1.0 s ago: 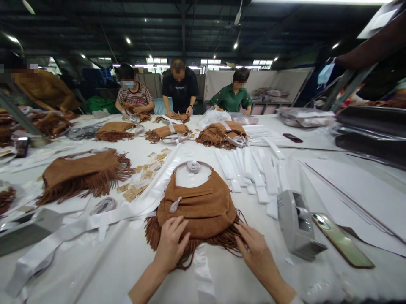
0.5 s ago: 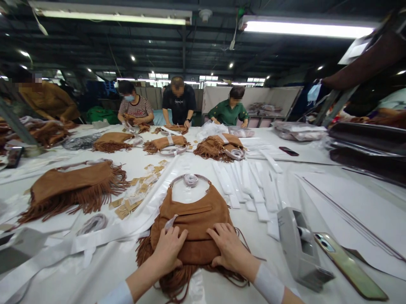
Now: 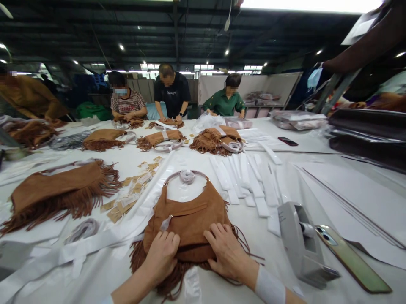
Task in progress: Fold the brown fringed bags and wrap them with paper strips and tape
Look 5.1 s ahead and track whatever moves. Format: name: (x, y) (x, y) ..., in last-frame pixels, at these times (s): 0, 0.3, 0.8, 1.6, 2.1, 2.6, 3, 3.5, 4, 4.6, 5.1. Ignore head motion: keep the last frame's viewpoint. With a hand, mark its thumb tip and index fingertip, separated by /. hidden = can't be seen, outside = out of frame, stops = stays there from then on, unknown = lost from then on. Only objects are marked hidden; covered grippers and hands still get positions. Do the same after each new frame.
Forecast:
left hand: (169, 258)/(176, 248) (176, 256)/(174, 248) (174, 254)/(180, 245) (184, 245)/(175, 247) (181, 233)/(177, 240) (178, 228)/(178, 235) (146, 231)/(145, 239) (142, 231)/(140, 234) (195, 249)/(191, 243) (195, 235)/(188, 244) (193, 234)/(195, 227)
right hand: (210, 260)/(207, 242) (211, 251)/(209, 240) (193, 239)/(195, 240) (190, 235)/(191, 241) (182, 255)/(187, 241) (199, 240)/(197, 236) (223, 222)/(226, 228) (228, 224)/(231, 229) (208, 246)/(215, 231) (201, 231)/(202, 238) (182, 266)/(191, 238)

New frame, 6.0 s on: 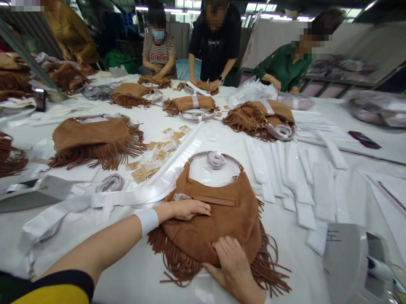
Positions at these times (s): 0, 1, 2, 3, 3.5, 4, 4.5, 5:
brown fringed suede bag: (213, 218) (208, 218) (206, 224) (213, 227) (217, 229) (215, 229) (214, 226) (213, 223)
left hand: (200, 211)/(213, 217) (179, 239)/(181, 243) (174, 239)/(175, 248) (252, 251)/(238, 248) (249, 245)/(240, 250) (251, 246)/(240, 247) (249, 244)/(240, 245) (245, 235)/(239, 242)
right hand: (206, 257)/(213, 250) (218, 251)/(223, 259) (253, 235)/(256, 256) (264, 253)/(259, 265) (254, 250)/(260, 269) (247, 250)/(254, 267) (262, 246)/(259, 256) (257, 234)/(256, 241)

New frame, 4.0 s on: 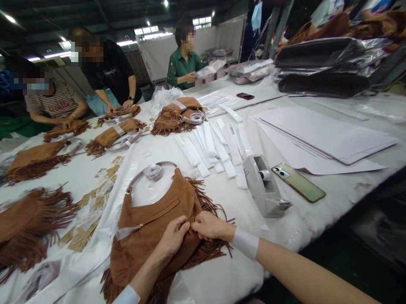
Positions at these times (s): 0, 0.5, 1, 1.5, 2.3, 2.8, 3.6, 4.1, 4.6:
left hand: (191, 222)/(185, 229) (190, 221)/(185, 228) (187, 217)/(187, 225) (186, 267)/(189, 232) outside (162, 274)/(155, 254) (141, 278)/(135, 274) (140, 272)/(138, 277) (151, 279)/(157, 266)
right hand: (194, 226)/(200, 236) (202, 214)/(203, 223) (197, 208)/(201, 213) (192, 230)/(190, 212) (179, 254)/(168, 238) (178, 260)/(169, 244) (178, 245)/(183, 240) (178, 242)/(175, 244) (179, 253)/(162, 262)

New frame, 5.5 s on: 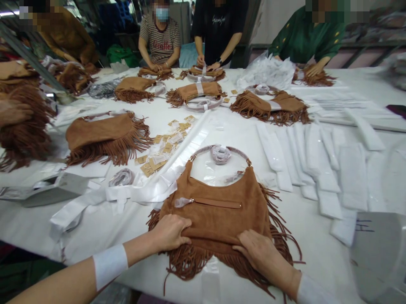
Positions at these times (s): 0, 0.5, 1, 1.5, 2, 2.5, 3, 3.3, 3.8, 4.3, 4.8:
left hand: (191, 241)/(185, 232) (194, 256)/(206, 240) (199, 243)/(202, 243) (186, 238)/(180, 237) (189, 226)/(183, 226) (192, 222)/(183, 225) (180, 246)/(169, 234) (184, 254)/(178, 233) (187, 260)/(196, 244) (191, 244)/(194, 244) (185, 233)/(178, 235)
right hand: (235, 244)/(241, 247) (238, 259)/(217, 241) (235, 248)/(219, 244) (226, 240)/(232, 245) (222, 230)/(228, 231) (221, 227)/(227, 228) (221, 227)/(227, 230) (221, 229)/(228, 232) (225, 261)/(212, 251) (225, 248)/(212, 245) (226, 238)/(232, 241)

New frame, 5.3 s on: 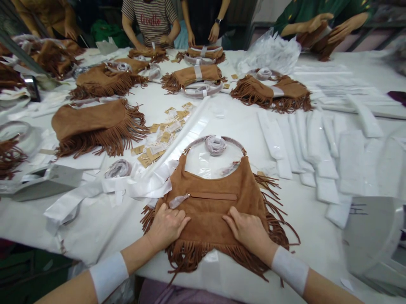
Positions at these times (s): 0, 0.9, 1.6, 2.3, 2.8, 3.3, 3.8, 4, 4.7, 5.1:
left hand: (187, 217)/(180, 220) (206, 250)/(220, 227) (200, 244)/(217, 226) unknown
right hand: (226, 216)/(232, 218) (229, 214)/(228, 216) (277, 199)/(275, 203) (252, 226)/(249, 220) unknown

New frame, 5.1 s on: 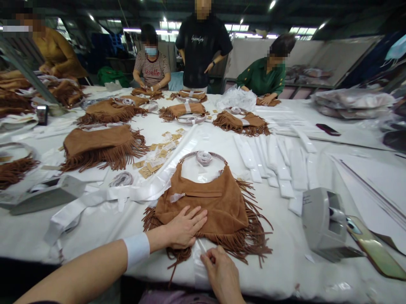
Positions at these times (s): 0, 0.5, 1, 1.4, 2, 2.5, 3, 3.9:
white foam padding strip: (244, 153) (244, 153) (244, 153) (244, 153) (251, 153) (244, 140) (196, 211) (206, 217)
glossy white paper wrapping strip: (202, 263) (211, 269) (209, 259) stops
left hand: (195, 237)/(206, 219) (198, 245)/(207, 219) (186, 245)/(198, 216) (191, 235)/(201, 218) unknown
right hand: (205, 252)/(207, 260) (218, 253)/(218, 259) (220, 231)/(212, 214) (220, 231)/(212, 213) (255, 151)/(257, 154) (250, 151)/(250, 155) (222, 210)/(216, 211) (211, 230)/(210, 214)

